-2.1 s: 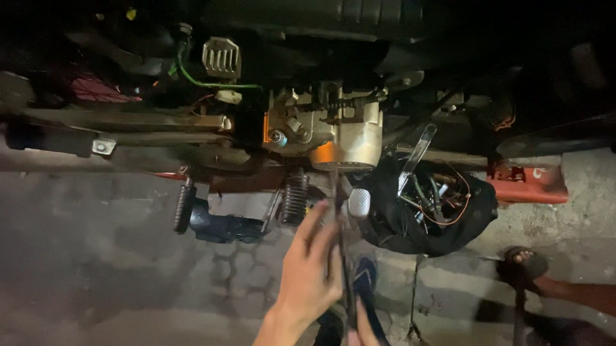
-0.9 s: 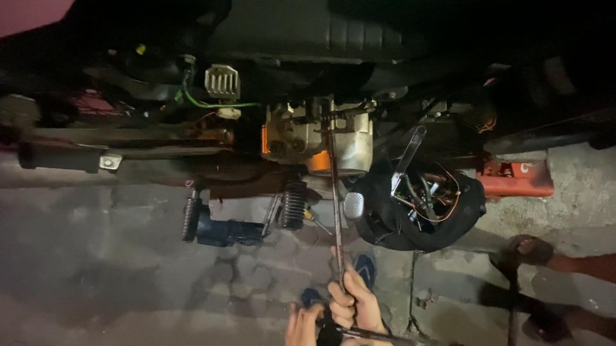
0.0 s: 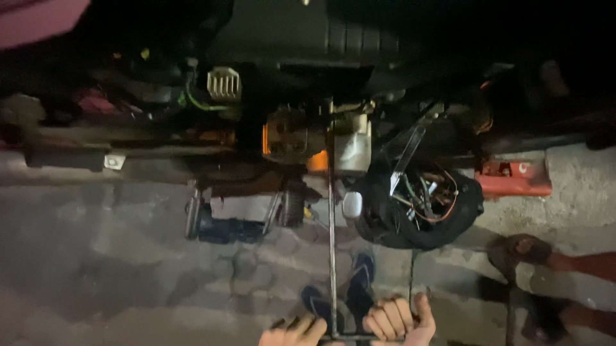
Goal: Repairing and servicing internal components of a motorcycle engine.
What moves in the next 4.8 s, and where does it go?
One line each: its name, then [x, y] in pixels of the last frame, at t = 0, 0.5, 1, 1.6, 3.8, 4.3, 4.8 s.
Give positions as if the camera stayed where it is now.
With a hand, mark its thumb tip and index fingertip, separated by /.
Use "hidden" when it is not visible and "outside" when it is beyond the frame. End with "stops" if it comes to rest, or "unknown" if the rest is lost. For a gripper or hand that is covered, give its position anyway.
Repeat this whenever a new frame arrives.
long T-handle socket wrench: [332, 231] [333, 226] [337, 223] [336, 224] [345, 222] [343, 220] [341, 219]
left hand: [337, 343]/[310, 332] [337, 342]/[314, 329] [348, 343]/[321, 315] [321, 311]/[306, 328] [325, 334]/[318, 319] [320, 291]/[341, 292] [347, 231]/[327, 232]
right hand: [425, 291]/[411, 327] [419, 287]/[408, 320] [423, 284]/[411, 319] [407, 290]/[411, 325] [359, 261]/[356, 285] [339, 263]/[327, 265] [336, 270]/[332, 258]

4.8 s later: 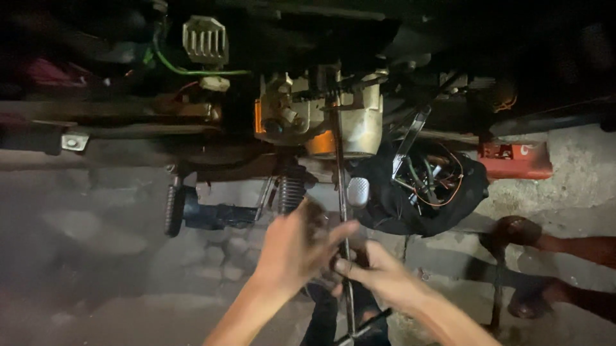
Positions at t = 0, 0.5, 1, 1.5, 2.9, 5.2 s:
long T-handle socket wrench: [344, 216] [338, 215] [332, 223] [340, 220] [331, 235] [303, 311]
clutch cable with metal bracket: [344, 91] [344, 91] [344, 91] [344, 91] [344, 91] [339, 122]
left hand: [354, 233]/[329, 232] [340, 210]/[333, 211] [342, 217]/[337, 209] [349, 211]/[336, 203] [345, 186]/[345, 183] [305, 319]/[299, 311]
right hand: [337, 271]/[332, 256] [331, 274]/[328, 249] [325, 286]/[320, 273] [326, 289]/[322, 267] [330, 312]/[321, 290] [322, 143]/[332, 132]

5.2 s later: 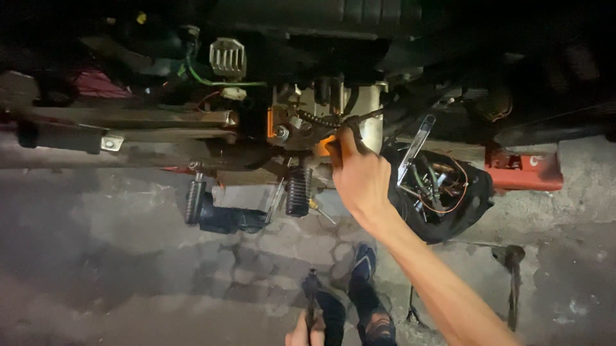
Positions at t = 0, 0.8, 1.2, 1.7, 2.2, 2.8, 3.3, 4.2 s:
long T-handle socket wrench: [311, 312] [307, 146] [310, 137] [302, 133] [304, 129] [305, 126] [305, 131] [235, 269]
clutch cable with metal bracket: [348, 123] [347, 108] stops
long steel bolt: hidden hidden hidden hidden hidden hidden [344, 171] [403, 210]
left hand: [313, 320]/[307, 312] [325, 144]/[318, 128] [323, 134]/[313, 134] [320, 137]/[309, 140] [330, 130]/[319, 121] [330, 125]/[321, 120] [333, 136]/[321, 133] [259, 244]/[251, 244]
right hand: [332, 144]/[342, 134] [339, 148]/[342, 134] [335, 147]/[344, 133] [326, 141]/[336, 134] [334, 141]/[352, 132] [344, 144]/[352, 129] [344, 190]/[348, 190] [403, 200]/[401, 207]

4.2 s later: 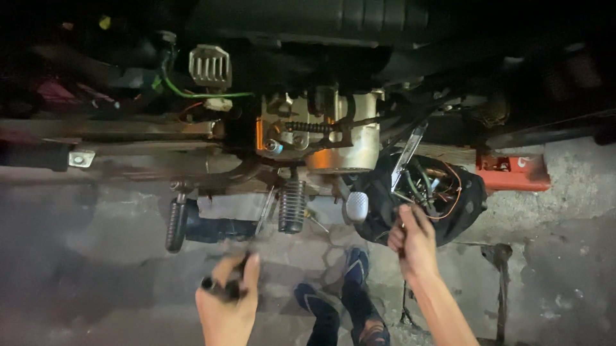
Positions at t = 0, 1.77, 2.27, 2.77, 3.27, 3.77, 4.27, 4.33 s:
long T-handle socket wrench: [229, 286] hidden [292, 289] [274, 184] hidden hidden hidden hidden
clutch cable with metal bracket: [344, 126] [344, 126] [365, 113] [358, 120] hidden hidden hidden hidden
right hand: [401, 209]/[399, 217] [375, 159]/[385, 128] [373, 138]/[378, 105] [367, 137]/[372, 113] [368, 137]/[372, 122] [380, 135]/[414, 104] [400, 135]/[421, 109] [403, 134]/[424, 104]

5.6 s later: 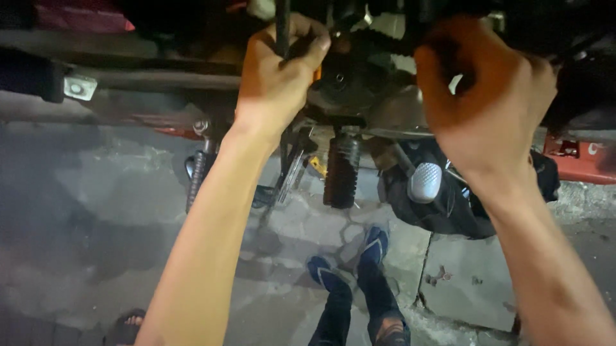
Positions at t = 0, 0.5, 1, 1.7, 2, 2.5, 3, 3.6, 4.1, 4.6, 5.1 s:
long T-handle socket wrench: [283, 86] [298, 61] [309, 75] [307, 67] [303, 60] [302, 77] [289, 73] [291, 72] [279, 65] [282, 70] [288, 73]
clutch cable with metal bracket: [416, 48] [396, 47] [384, 36] [370, 36] [365, 34] [361, 45] hidden hidden hidden hidden hidden
left hand: [326, 44]/[324, 50] [312, 57]/[324, 37] [313, 66]/[312, 12] [314, 47]/[326, 7] [315, 67]/[334, 28] [310, 74]/[325, 49] [307, 73]/[320, 68] [304, 77]/[316, 60] [329, 55]/[325, 61] [291, 71]/[286, 45] [298, 66]/[305, 51]
right hand: [435, 61]/[430, 53] [385, 55]/[421, 48] [388, 34]/[426, 16] [359, 54]/[362, 23] [358, 79]/[366, 51] [360, 60]/[362, 36] [370, 50]/[362, 25] [362, 72]/[358, 42] [366, 53]/[369, 40] [370, 53]/[361, 29] [371, 75]/[360, 43]

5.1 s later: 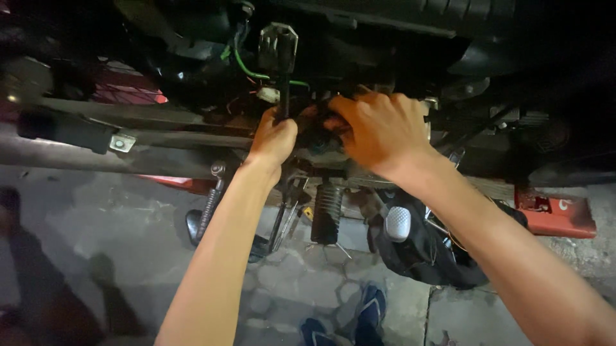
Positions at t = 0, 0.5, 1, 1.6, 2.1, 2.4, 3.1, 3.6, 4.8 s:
long T-handle socket wrench: [283, 130] [274, 120] [289, 123] [298, 124] [281, 145] [258, 165] [311, 153] [325, 158] [347, 141]
clutch cable with metal bracket: hidden hidden [350, 123] [368, 130] [382, 129] stops
long steel bolt: hidden hidden hidden hidden [386, 203] [393, 198] [416, 181] [406, 164] hidden
left hand: [291, 125]/[297, 113] [303, 108]/[298, 101] [318, 106]/[319, 109] [325, 108]/[321, 108] [317, 123]/[314, 116] [291, 135]/[283, 124] [344, 156]/[328, 115] [355, 147]/[342, 110] [370, 141]/[365, 130]
right hand: [348, 132]/[338, 109] [339, 114]/[337, 99] [357, 132]/[346, 115] [380, 137]/[365, 122] [373, 206]/[386, 182] [395, 201]/[382, 203] [433, 145]/[420, 144] [428, 141]/[424, 143] [372, 174]/[372, 139]

